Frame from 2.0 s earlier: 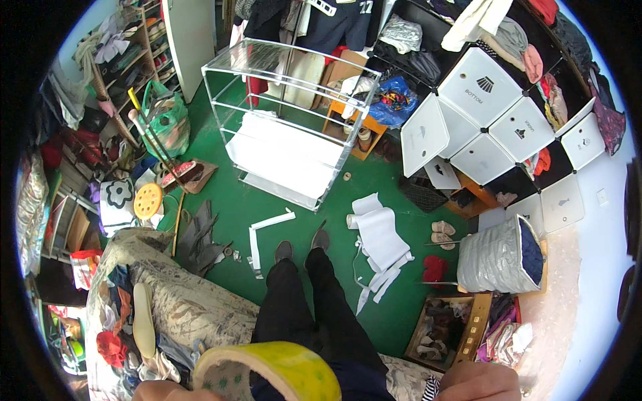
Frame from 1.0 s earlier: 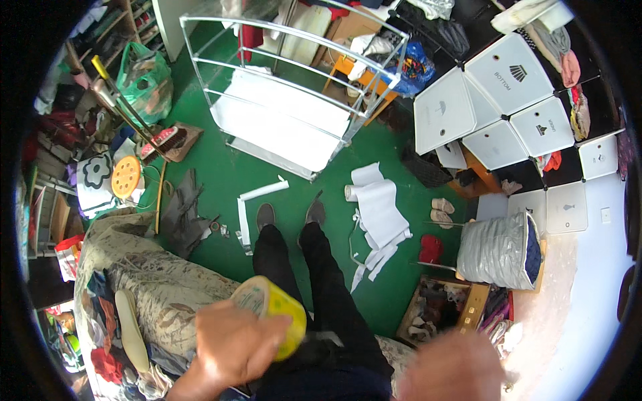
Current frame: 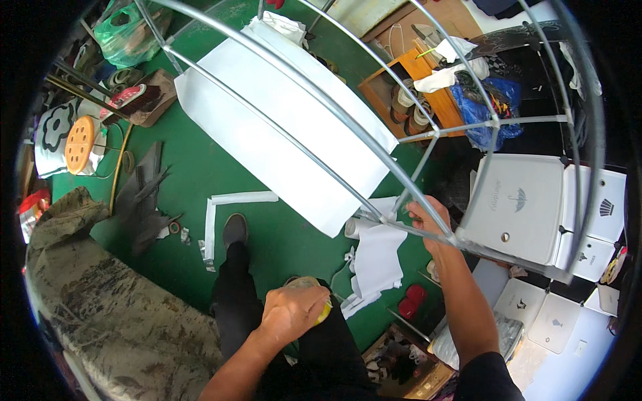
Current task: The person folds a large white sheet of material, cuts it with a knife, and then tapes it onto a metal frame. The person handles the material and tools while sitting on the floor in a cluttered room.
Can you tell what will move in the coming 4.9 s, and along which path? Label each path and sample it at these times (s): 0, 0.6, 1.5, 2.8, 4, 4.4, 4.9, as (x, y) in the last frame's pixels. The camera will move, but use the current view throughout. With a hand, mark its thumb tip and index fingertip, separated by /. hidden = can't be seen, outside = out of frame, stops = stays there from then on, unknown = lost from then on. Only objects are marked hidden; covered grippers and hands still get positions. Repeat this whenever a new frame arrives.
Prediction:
yellow tape roll: (311, 299) (305, 281) (300, 280) stops
large white sheet: (286, 125) (286, 125) (286, 125) (288, 154) (289, 150) (289, 148) (283, 142)
left hand: (324, 300)/(325, 295) (327, 301)/(330, 291) (321, 301)/(323, 295) (321, 299)/(323, 293) (322, 298)/(324, 292) (322, 300)/(324, 294) (314, 287)/(314, 279)
right hand: (413, 205)/(413, 202) (386, 189)/(388, 190) (374, 191)/(383, 196) (373, 192)/(381, 198) (382, 189)/(380, 195) (372, 192)/(376, 194) (370, 245)/(366, 246)

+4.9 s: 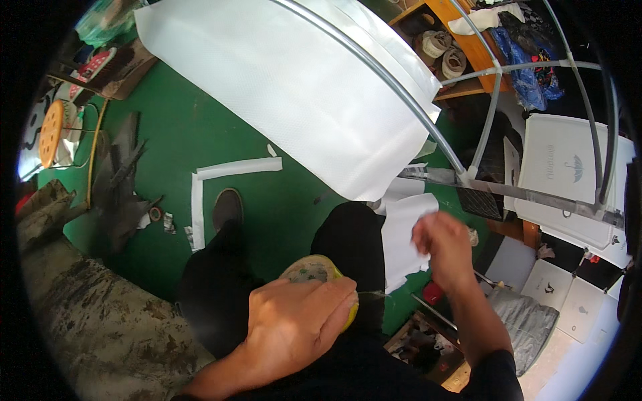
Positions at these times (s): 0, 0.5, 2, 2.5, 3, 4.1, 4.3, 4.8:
yellow tape roll: (319, 286) (305, 301) (288, 367) (263, 326) (273, 319) (280, 311) (268, 302) (202, 241)
piece of clear tape: hidden hidden hidden (307, 202) (287, 179) (283, 186) (308, 204) (299, 275)
left hand: (348, 300)/(350, 288) (331, 332)/(338, 317) outside (272, 341)/(267, 324) (288, 330)/(286, 320) (287, 320)/(287, 310) (270, 310)/(263, 291) (260, 294)/(141, 229)
right hand: (424, 222)/(417, 224) (377, 324)/(377, 318) outside (325, 200)/(321, 189) (289, 202)/(292, 184) (281, 213)/(308, 161) (297, 230)/(315, 164) (329, 288)/(315, 255)

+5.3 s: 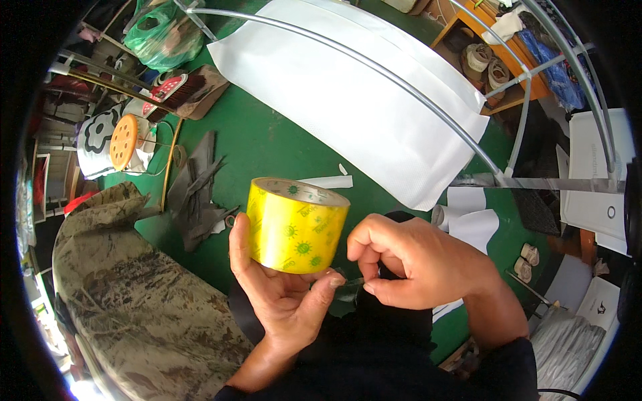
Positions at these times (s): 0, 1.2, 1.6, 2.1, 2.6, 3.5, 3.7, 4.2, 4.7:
yellow tape roll: (297, 226) (230, 305) (185, 313) (183, 313) (260, 232) (300, 208) (309, 208) (316, 217) (303, 218)
piece of clear tape: (348, 293) hidden hidden hidden (335, 289) (371, 269) (365, 276) (365, 276) (360, 279)
left hand: (336, 277)/(234, 218) (278, 309)/(155, 277) (276, 310)/(156, 279) (272, 314)/(159, 286) (317, 289)/(194, 241) (349, 269)/(264, 194) (359, 279)/(276, 196) (351, 273)/(275, 201) (340, 266)/(264, 206)
right hand: (376, 288)/(365, 255) (395, 400)/(405, 389) outside/(438, 400) outside/(435, 400) (354, 303)/(357, 275) (392, 272)/(395, 271) (389, 275)/(391, 272) (382, 277)/(386, 268) (382, 279)/(379, 274)

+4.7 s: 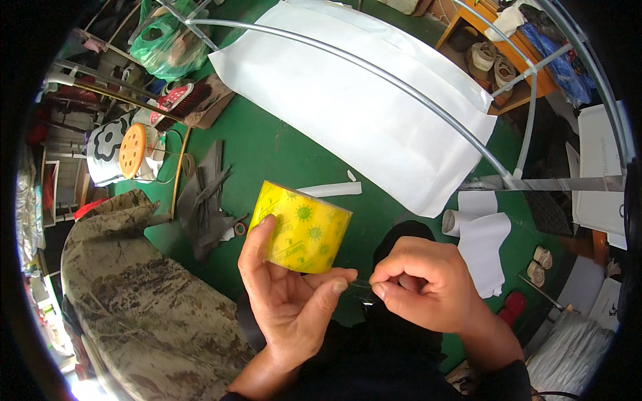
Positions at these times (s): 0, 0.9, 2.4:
yellow tape roll: (301, 228) (228, 232) (224, 221)
piece of clear tape: (360, 290) (305, 145) (294, 254)
left hand: (339, 277)/(261, 216) (255, 267)/(190, 232) (281, 262)/(176, 227)
right hand: (384, 290)/(381, 284) (301, 159)/(306, 154) (316, 259)/(314, 246)

